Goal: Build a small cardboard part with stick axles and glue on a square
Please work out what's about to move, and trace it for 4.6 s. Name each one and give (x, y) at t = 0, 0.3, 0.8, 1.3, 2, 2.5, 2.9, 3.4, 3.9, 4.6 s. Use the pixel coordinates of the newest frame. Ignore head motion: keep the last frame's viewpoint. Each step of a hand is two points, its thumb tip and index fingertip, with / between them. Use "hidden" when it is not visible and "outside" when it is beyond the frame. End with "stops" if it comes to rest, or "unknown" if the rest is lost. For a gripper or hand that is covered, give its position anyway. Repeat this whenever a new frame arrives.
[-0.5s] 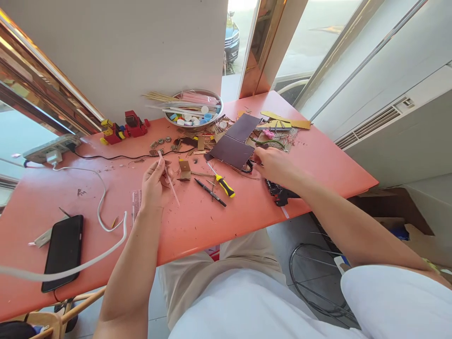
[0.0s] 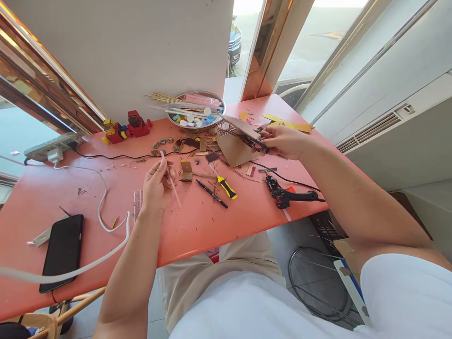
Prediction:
thin pink plastic straw: (172, 181) (172, 181) (171, 181) (172, 181) (169, 176) (180, 173) (178, 179) (175, 188) (177, 202) (179, 204)
black-handled scissors: (254, 142) (256, 129) (261, 117) (247, 121) (181, 170) (205, 165) (205, 170) (192, 180) stops
dark notched cardboard sheet: (242, 127) (264, 99) (287, 151) stops
left hand: (172, 152)/(169, 163) (171, 153)/(168, 163) (170, 153)/(168, 163) (170, 152)/(168, 163) (165, 150)/(169, 164) (161, 155)/(159, 170) (206, 179)/(202, 178) (187, 164)/(184, 173) (195, 166)/(182, 186) (195, 166)/(182, 187)
right hand: (249, 150)/(262, 139) (253, 135)/(258, 130) (255, 118)/(264, 127) (241, 99)/(240, 134) (196, 167)/(191, 182) (187, 170)/(199, 179) (189, 176)/(205, 180) (181, 185)/(186, 195) (185, 184)/(193, 202) (188, 184)/(193, 202)

